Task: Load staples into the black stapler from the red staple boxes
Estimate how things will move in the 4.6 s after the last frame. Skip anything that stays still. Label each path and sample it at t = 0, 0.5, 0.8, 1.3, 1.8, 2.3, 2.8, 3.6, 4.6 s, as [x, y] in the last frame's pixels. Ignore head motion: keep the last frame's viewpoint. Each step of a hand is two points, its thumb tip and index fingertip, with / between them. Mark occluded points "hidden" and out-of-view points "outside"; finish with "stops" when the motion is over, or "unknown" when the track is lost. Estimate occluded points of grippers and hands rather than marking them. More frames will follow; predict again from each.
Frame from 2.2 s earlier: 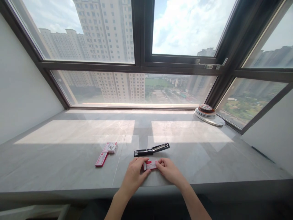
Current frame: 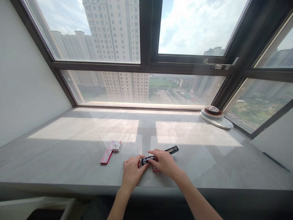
black stapler: [158, 156] [160, 157] [157, 158] [149, 158] [170, 155] [160, 161] stops
red staple box: [156, 169] [156, 169] [156, 169] [156, 169] [152, 163] [155, 164] [153, 169] stops
red staple box: [106, 157] [106, 157] [106, 157] [106, 157] [106, 157] [106, 157] [115, 163] [154, 165] [154, 166]
red staple box: [111, 146] [111, 146] [111, 146] [111, 146] [111, 146] [111, 146] [111, 146] [111, 146] [135, 166]
left hand: [148, 163]/[146, 159] [148, 163]/[146, 159] [148, 163]/[146, 159] [145, 163]/[145, 158] [148, 170]/[159, 159] [153, 173]/[154, 151] [119, 165]/[115, 155] [162, 181]/[158, 159] [133, 172]/[133, 155]
right hand: [151, 159]/[150, 156] [169, 159]/[169, 163] [165, 152]/[164, 149] [153, 159]/[151, 159] [170, 151]/[168, 151] [161, 158]/[159, 153] stops

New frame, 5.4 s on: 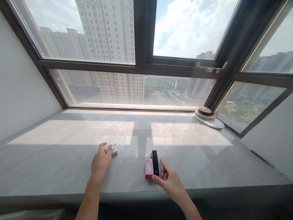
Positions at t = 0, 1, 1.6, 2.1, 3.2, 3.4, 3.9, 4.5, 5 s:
black stapler: [155, 163] [187, 155] [203, 152] stops
red staple box: [149, 175] [184, 163] [197, 159] stops
red staple box: [149, 171] [184, 160] [198, 157] stops
red staple box: [149, 167] [184, 157] [199, 155] stops
small white patterned box: [113, 150] [180, 148] [192, 146] stops
left hand: [112, 145]/[110, 145] [179, 147]/[175, 148] [185, 150]/[177, 142] [144, 166]/[144, 154] unknown
right hand: [155, 176]/[161, 159] [185, 167]/[184, 161] [203, 161]/[213, 147] [156, 164]/[158, 152] [156, 165]/[158, 152] unknown

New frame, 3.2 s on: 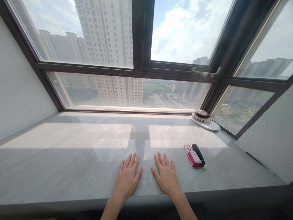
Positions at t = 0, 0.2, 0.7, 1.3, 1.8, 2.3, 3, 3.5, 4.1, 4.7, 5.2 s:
black stapler: [198, 155] [198, 155] [198, 155] [198, 155] [198, 155] [198, 155] [198, 155] [177, 157] [152, 165] [156, 171] [156, 170]
red staple box: [194, 162] [194, 162] [194, 162] [194, 162] [194, 162] [194, 162] [194, 162] [171, 165] [132, 169] stops
red staple box: [194, 159] [194, 159] [194, 159] [194, 159] [194, 159] [194, 159] [194, 159] [171, 162] [131, 166] [111, 158] [110, 158]
red staple box: [195, 157] [195, 157] [195, 157] [195, 157] [195, 157] [195, 157] [195, 157] [172, 159] [131, 162] [105, 159] [100, 173]
small white patterned box: [188, 149] [188, 149] [188, 149] [188, 149] [188, 149] [188, 149] [188, 149] [168, 151] [132, 154] stops

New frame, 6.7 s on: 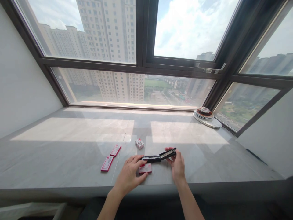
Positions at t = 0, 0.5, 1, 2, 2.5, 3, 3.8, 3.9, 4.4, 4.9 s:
black stapler: [159, 157] [159, 156] [159, 156] [159, 156] [158, 154] [146, 156] [151, 155] [156, 160] [154, 158] [117, 154]
red staple box: [145, 169] [147, 168] [148, 167] [151, 169] [150, 167] [150, 168] [124, 160] [130, 158] hidden hidden
red staple box: [116, 150] [116, 150] [116, 150] [116, 150] [116, 150] [116, 150] [122, 150] [126, 148] [135, 146] [125, 146]
small white patterned box: [139, 144] [139, 144] [139, 144] [139, 144] [139, 144] [139, 144] [139, 144] [139, 144] [140, 147] [111, 147]
left hand: [146, 173]/[148, 163] [147, 174]/[144, 168] [145, 172]/[143, 162] [141, 172]/[137, 170] [154, 170]/[150, 161] [152, 172]/[150, 163] [126, 160]/[125, 150] [133, 157]/[129, 146] [143, 154]/[144, 146] [112, 155]/[116, 147]
right hand: [177, 150]/[170, 149] [154, 165]/[155, 171] [155, 160]/[154, 158] [160, 165]/[161, 171] [169, 151]/[170, 147] [146, 158]/[147, 155] [153, 155]/[152, 154] [153, 156]/[155, 159] [155, 154]/[152, 155] [117, 154]/[117, 151]

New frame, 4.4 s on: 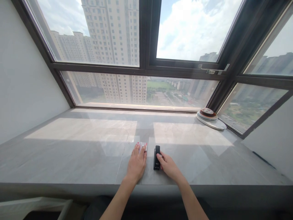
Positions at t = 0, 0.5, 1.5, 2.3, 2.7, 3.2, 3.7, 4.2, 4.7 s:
black stapler: [157, 158] [121, 154] [120, 151] stops
red staple box: [138, 145] [129, 145] [110, 145] stops
small white patterned box: [143, 147] [116, 146] stops
left hand: [146, 154]/[147, 146] [117, 154]/[120, 146] [150, 159]/[150, 148] [149, 160]/[149, 149] unknown
right hand: [157, 154]/[154, 155] [121, 153]/[121, 150] [161, 162]/[160, 151] [160, 162]/[161, 151] unknown

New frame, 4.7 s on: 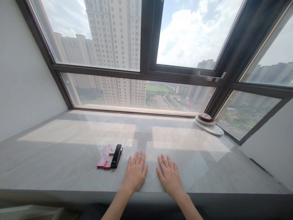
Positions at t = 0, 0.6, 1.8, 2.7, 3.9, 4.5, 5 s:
black stapler: [117, 156] [117, 156] [146, 157] [156, 155] stops
red staple box: [108, 162] [108, 162] [108, 162] [108, 162] [150, 169] [154, 170] [147, 170]

